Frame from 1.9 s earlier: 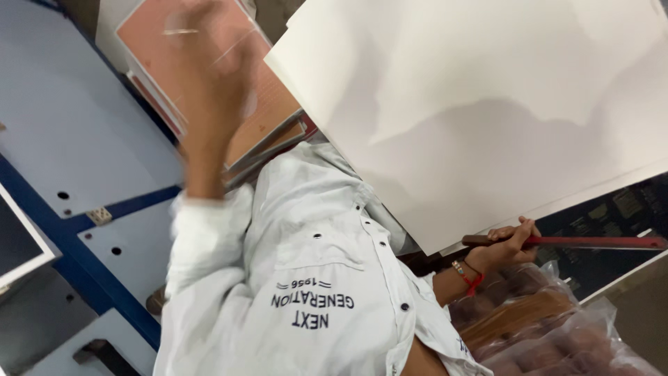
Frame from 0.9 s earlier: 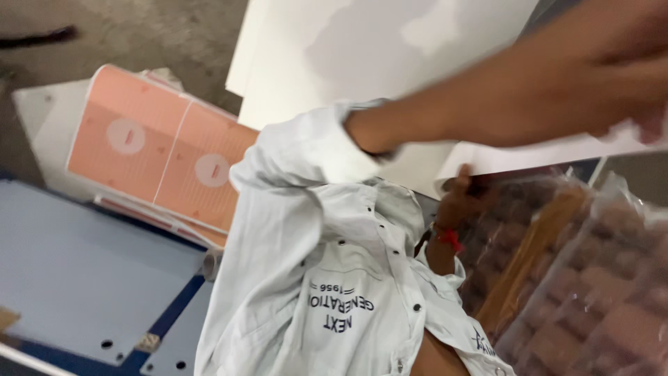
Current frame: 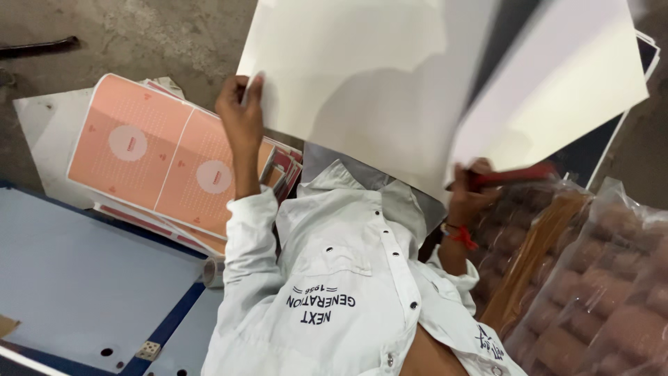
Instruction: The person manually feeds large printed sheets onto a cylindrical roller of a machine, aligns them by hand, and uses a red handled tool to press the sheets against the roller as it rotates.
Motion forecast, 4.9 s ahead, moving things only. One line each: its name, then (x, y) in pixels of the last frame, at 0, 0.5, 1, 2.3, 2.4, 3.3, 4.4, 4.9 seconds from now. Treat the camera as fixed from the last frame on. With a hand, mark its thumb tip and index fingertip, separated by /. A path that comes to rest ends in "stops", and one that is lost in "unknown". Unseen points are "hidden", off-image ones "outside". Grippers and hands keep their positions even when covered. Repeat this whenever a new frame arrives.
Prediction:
red-bladed knife with brown handle: (503, 178) (411, 129) (528, 156) (666, 143) outside (476, 111) hidden hidden
stack of navy printed sheets with white backs: (397, 73) (387, 56) (417, 47) (608, 138) (564, 97) (416, 92) (508, 88) (471, 56)
left hand: (260, 78)/(257, 87) (241, 67)/(227, 58) (289, 50)/(274, 22) (523, 126)/(554, 39) (463, 81)/(500, 24) (302, 14)/(289, 15) (588, 269)/(662, 185) unknown
right hand: (457, 162)/(470, 166) (415, 156)/(414, 148) (532, 155)/(518, 148) unknown

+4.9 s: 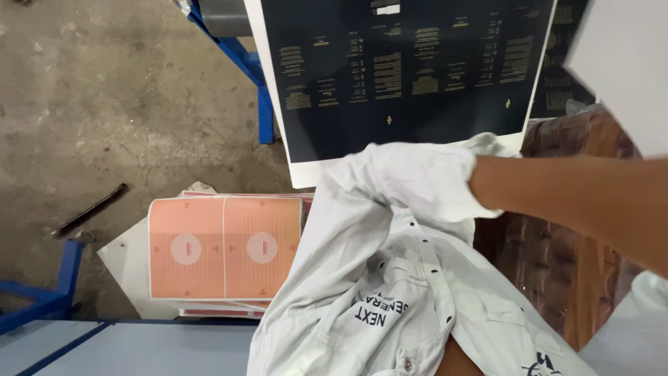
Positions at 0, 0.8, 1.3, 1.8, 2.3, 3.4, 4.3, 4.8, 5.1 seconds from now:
red-bladed knife with brown handle: hidden (471, 95) (582, 131) (471, 164) (408, 174) hidden (386, 203) (411, 178) (472, 195)
stack of navy printed sheets with white backs: (407, 68) (404, 78) (426, 68) (461, 51) (443, 26) (337, 107) (322, 146) (360, 78) (360, 118)
right hand: (630, 133)/(636, 135) (450, 89)/(449, 97) (553, 114)/(554, 121) (481, 128)/(477, 145) (421, 130)/(415, 143) (452, 202)/(464, 200) (388, 216)/(402, 210) (408, 190)/(418, 188) (470, 192)/(467, 190)

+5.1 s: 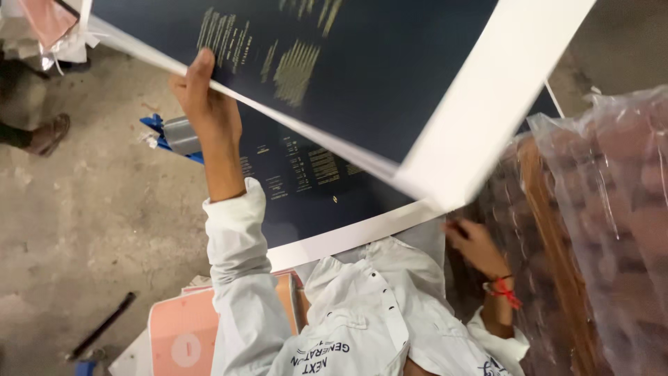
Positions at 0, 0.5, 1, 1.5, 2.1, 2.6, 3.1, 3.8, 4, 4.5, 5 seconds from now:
red-bladed knife with brown handle: (450, 232) (546, 243) (495, 95) (481, 99) (498, 132) (493, 140) (480, 135) (348, 155) (318, 160) (232, 173) (202, 152)
stack of navy printed sheets with white backs: (324, 183) (324, 183) (345, 131) (340, 119) (353, 108) (347, 107) (353, 109) (344, 110) (368, 107) (352, 114) (346, 101)
navy printed sheet with white border: (365, 63) (339, 129) (346, 133) (344, 125) (358, 114) (344, 111) (349, 110) (344, 110) (368, 107) (352, 114) (346, 101)
left hand: (203, 57)/(201, 54) (226, 139)/(228, 144) (245, 154)/(245, 156) (249, 153)/(242, 149) (249, 167)/(229, 155) (247, 162)/(242, 158) (268, 166)/(258, 162) (256, 168)/(231, 166) (295, 194)/(283, 177) (251, 187)/(248, 205) (228, 161)/(227, 168)
right hand: (446, 229)/(444, 228) (539, 229)/(525, 239) (489, 94)/(479, 107) (467, 94)/(468, 96) (487, 124)/(493, 124) (464, 135)/(478, 124) (452, 136)/(457, 129) (387, 186)/(377, 188) (354, 185)/(344, 196) (443, 134)/(469, 115) (440, 140)/(446, 130)

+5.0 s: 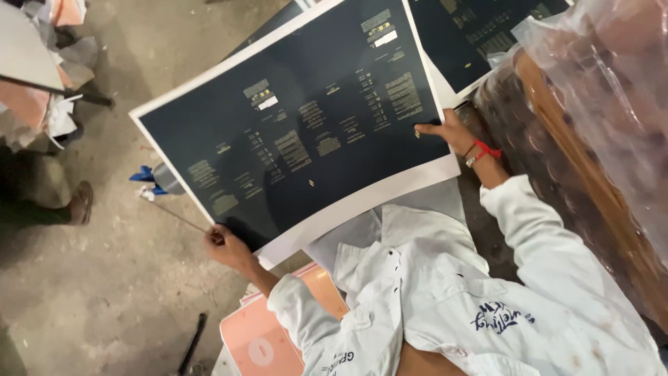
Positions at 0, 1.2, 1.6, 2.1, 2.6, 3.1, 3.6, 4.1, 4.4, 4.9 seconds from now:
red-bladed knife with brown handle: (188, 221) hidden (275, 137) (353, 197) (410, 188) (435, 157) (437, 170) (447, 181) (468, 173) (365, 99)
stack of navy printed sheets with white backs: (303, 131) outside outside (415, 17) stops
navy printed sheet with white border: (303, 131) outside outside (415, 17) stops
roll of navy printed sheets: (266, 29) (266, 29) (266, 29) (266, 29) (264, 112) (277, 105) (262, 109) (290, 88) (267, 103) (251, 115)
right hand: (419, 127)/(423, 113) (506, 41)/(506, 50) (507, 63)/(513, 69) (404, 168)/(397, 166) (403, 195)/(404, 197) (433, 192)/(433, 191) (435, 201)/(436, 197) (441, 214)/(441, 211) (444, 207)/(452, 199) (367, 119)/(359, 122)

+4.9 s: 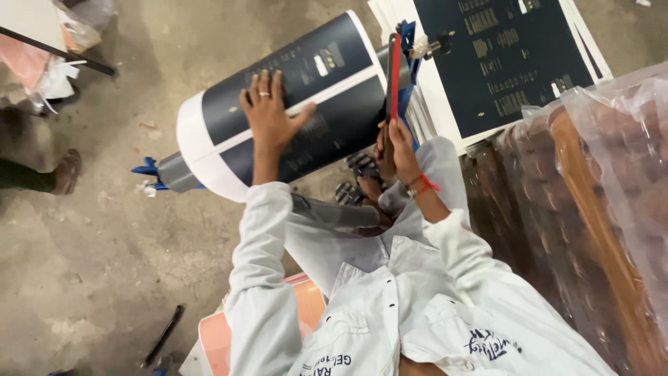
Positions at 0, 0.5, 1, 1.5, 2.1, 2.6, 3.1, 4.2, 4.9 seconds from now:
red-bladed knife with brown handle: (392, 104) (336, 154) (388, 151) (379, 152) (346, 138) (354, 146) (378, 153) (349, 156) (379, 121)
roll of navy printed sheets: (284, 107) (281, 84) (281, 87) (278, 88) (282, 95) (285, 105) (273, 94) (283, 84) (277, 94)
left hand: (312, 105)/(276, 72) (285, 112)/(281, 75) (251, 54)/(243, 45) (272, 105)/(259, 80) (309, 128)/(272, 91) (249, 81)/(241, 64) (266, 130)/(258, 101) (299, 139)/(277, 108) (248, 89)/(246, 62)
right hand: (392, 125)/(382, 127) (337, 164)/(335, 171) (385, 162)/(379, 164) (378, 160)/(370, 161) (342, 129)/(339, 135) (356, 156)/(353, 162) (376, 162)/(370, 167) (340, 151)/(340, 157) (372, 127)/(371, 133)

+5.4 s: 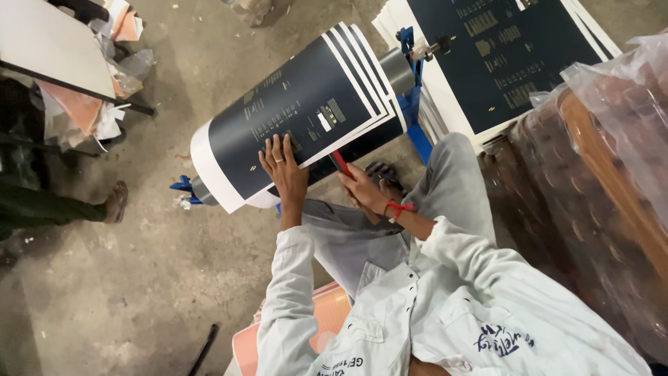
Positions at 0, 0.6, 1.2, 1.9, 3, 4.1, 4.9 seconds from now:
red-bladed knife with brown handle: (347, 173) (371, 152) (384, 139) (393, 141) (409, 180) (420, 129) (397, 146)
roll of navy printed sheets: (297, 117) (290, 132) (288, 130) (291, 123) (283, 131) (311, 130) (315, 120)
left hand: (304, 156)/(286, 134) (258, 116)/(253, 103) (286, 151)/(273, 131) (297, 159)/(284, 134) (256, 128)/(248, 109) (294, 123)/(289, 101) (278, 112)/(275, 95)
right hand: (341, 174)/(343, 178) (369, 162)/(370, 167) (378, 148)/(377, 156) (388, 149)/(387, 152) (407, 192)/(406, 196) (415, 140)/(413, 146) (392, 155)/(392, 161)

